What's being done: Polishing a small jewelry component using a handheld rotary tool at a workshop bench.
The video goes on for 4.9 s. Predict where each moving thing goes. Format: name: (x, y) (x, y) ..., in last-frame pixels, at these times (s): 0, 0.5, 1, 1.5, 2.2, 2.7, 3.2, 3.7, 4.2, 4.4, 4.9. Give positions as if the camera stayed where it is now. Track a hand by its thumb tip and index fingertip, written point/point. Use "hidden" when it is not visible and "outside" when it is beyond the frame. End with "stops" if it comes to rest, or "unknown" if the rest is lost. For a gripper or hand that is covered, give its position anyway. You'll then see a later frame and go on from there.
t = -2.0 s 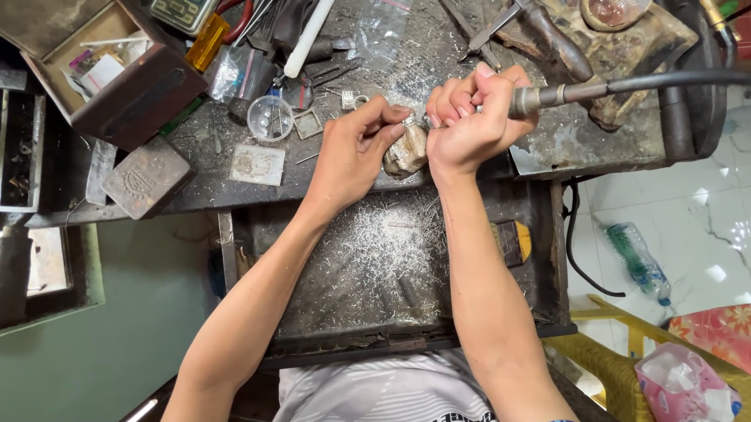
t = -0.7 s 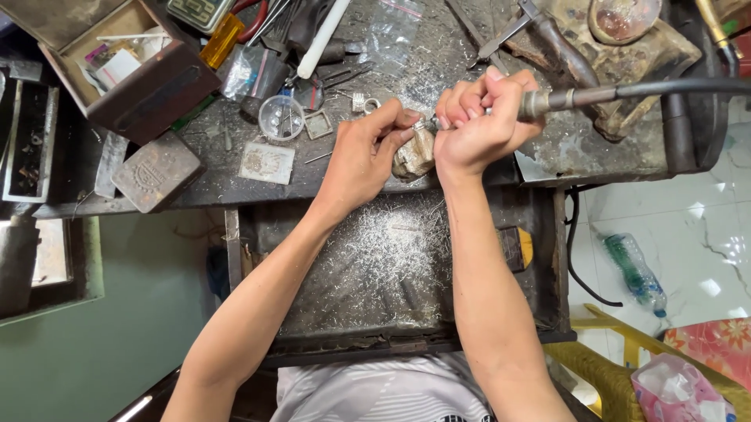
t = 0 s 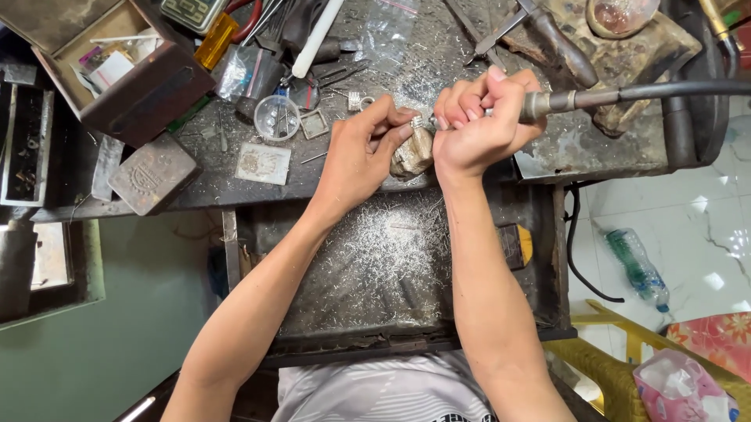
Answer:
silver rotary tool handpiece with black cable: (529, 105) (514, 110) (524, 111) (513, 104) (510, 102) (506, 103) (529, 106) (528, 108) (536, 115) (524, 110) (515, 104)
left hand: (409, 128)/(398, 136) (407, 130)/(395, 136) (405, 129)/(392, 136) (406, 130)/(394, 136) (403, 131)/(389, 137) (404, 131)/(390, 138) (395, 117)/(405, 108) (408, 131)/(410, 127) (409, 132)/(410, 129) (410, 132)/(406, 134) (406, 132)/(400, 137)
right hand: (490, 75)/(495, 110) (476, 78)/(489, 113) (486, 77)/(493, 113) (475, 73)/(488, 109) (472, 73)/(486, 105) (466, 75)/(479, 104) (494, 70)/(498, 108) (492, 74)/(497, 111) (499, 82)/(506, 114) (487, 80)/(494, 114) (474, 76)/(486, 109)

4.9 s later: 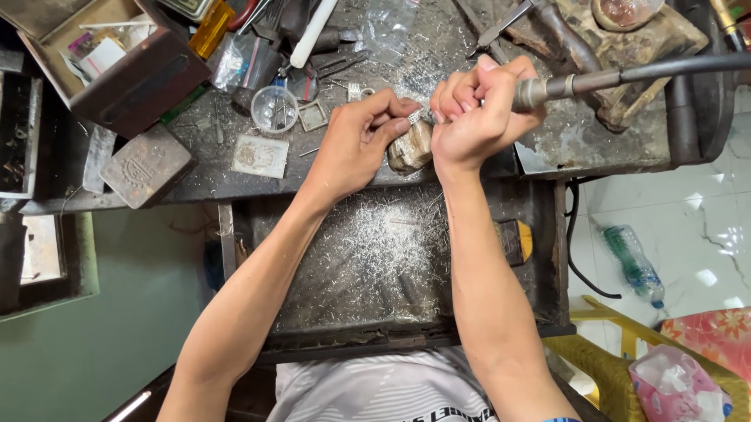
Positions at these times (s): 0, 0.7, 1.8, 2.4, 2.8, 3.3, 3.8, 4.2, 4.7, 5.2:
silver rotary tool handpiece with black cable: (521, 95) (523, 95) (546, 98) (540, 101) (524, 103) (528, 101) (525, 100) (537, 101) (525, 95) (524, 101)
left hand: (408, 124)/(402, 128) (407, 122)/(402, 126) (414, 121)/(409, 119) (410, 119)/(417, 112) (409, 121)/(409, 123) (412, 120)/(412, 124) (409, 121)/(396, 126) (407, 120)/(396, 125) (410, 120)/(396, 125) (413, 119)/(408, 125)
right hand: (480, 65)/(491, 100) (486, 62)/(495, 98) (508, 63)/(512, 99) (504, 68)/(506, 105) (485, 71)/(496, 107) (493, 66)/(492, 103) (486, 69)/(494, 107) (496, 68)/(499, 104) (487, 66)/(495, 102) (487, 62)/(489, 100)

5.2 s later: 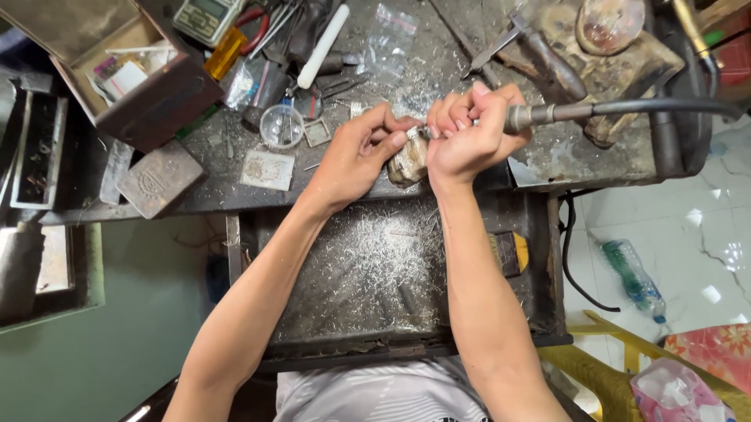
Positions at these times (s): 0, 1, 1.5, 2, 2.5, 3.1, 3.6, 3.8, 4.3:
left hand: (410, 134)/(406, 140) (410, 136)/(391, 143) (408, 136)/(395, 142) (409, 136)/(392, 142) (408, 136)/(393, 143) (411, 136)/(401, 140) (411, 135)/(398, 141) stops
right hand: (477, 84)/(480, 118) (472, 96)/(484, 125) (478, 95)/(485, 126) (476, 89)/(483, 121) (472, 91)/(483, 121) (485, 96)/(491, 127) (478, 94)/(485, 125) (470, 91)/(484, 122) (464, 94)/(476, 123)

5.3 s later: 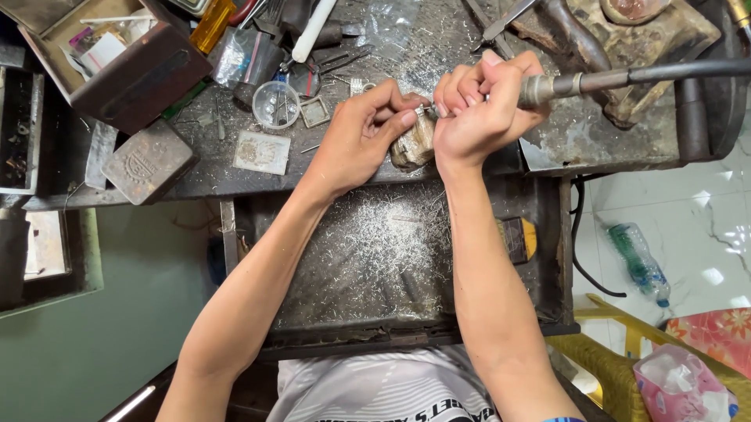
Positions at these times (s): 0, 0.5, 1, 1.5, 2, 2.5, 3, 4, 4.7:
wide patterned silver ring: (420, 110) (420, 111) (418, 111) (421, 109) (419, 112) (420, 111) (418, 110) (420, 113) (400, 102)
left hand: (416, 115)/(397, 124) (415, 115)/(396, 121) (409, 117)/(403, 121) (415, 117)/(398, 123) (416, 117)/(395, 124) (417, 117)/(397, 124) (415, 116)/(392, 124) (416, 119)/(399, 124) (414, 116)/(416, 81)
right hand: (485, 59)/(498, 95) (484, 59)/(496, 96) (490, 63)/(497, 99) (488, 68)/(497, 105) (481, 64)/(494, 100) (471, 67)/(484, 99) (489, 68)/(495, 103) (473, 61)/(491, 94) (495, 68)/(499, 106)

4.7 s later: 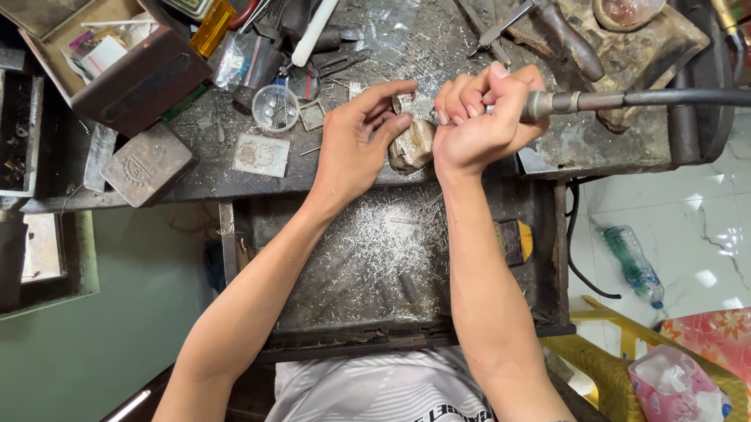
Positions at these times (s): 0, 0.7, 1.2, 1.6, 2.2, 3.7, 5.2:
silver rotary tool handpiece with black cable: (530, 104) (535, 106) (533, 106) (526, 97) (524, 100) (528, 97) (554, 112)
wide patterned silver ring: (399, 104) (416, 114) (418, 113) (418, 113) (421, 114) (419, 113) (402, 114)
left hand: (412, 118)/(415, 85) (413, 122)/(420, 110) (416, 121)/(412, 120) (413, 121)/(406, 124) (416, 122)/(406, 124) (414, 121)/(402, 124) (399, 129)/(394, 85)
right hand: (492, 72)/(496, 109) (496, 72)/(499, 107) (496, 73)/(499, 109) (487, 67)/(495, 102) (485, 70)/(493, 104) (488, 66)/(494, 101) (595, 71)/(584, 85)

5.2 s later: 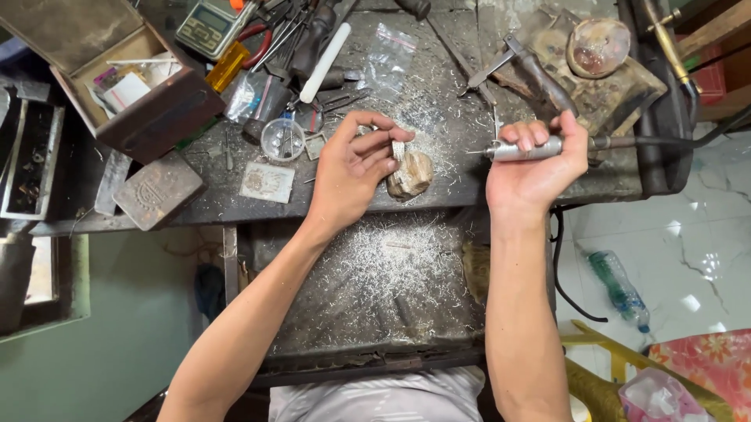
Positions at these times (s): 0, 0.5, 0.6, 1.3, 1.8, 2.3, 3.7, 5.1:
silver rotary tool handpiece with black cable: (534, 149) (537, 131) (535, 128) (532, 124) (532, 124) (535, 124) (534, 98) (516, 133)
wide patterned silver ring: (398, 149) (402, 142) (403, 141) (402, 147) (400, 147) (348, 122) (339, 135) (339, 135)
wide patterned silver ring: (356, 127) (356, 127) (356, 127) (356, 127) (356, 127) (356, 127) (388, 218) hidden
left hand: (395, 162)/(391, 123) (400, 152)/(383, 119) (401, 152)/(386, 119) (403, 156)/(389, 127) (393, 158)/(386, 126) (343, 133)/(342, 97) (387, 232)/(396, 201) (406, 243)/(411, 239)
right hand: (568, 115)/(558, 126) (582, 107)/(560, 111) (584, 104)/(557, 108) (581, 105)/(555, 105) (581, 106)/(556, 105) (586, 105)/(561, 106) (586, 83)/(569, 90) (560, 186)/(569, 176)

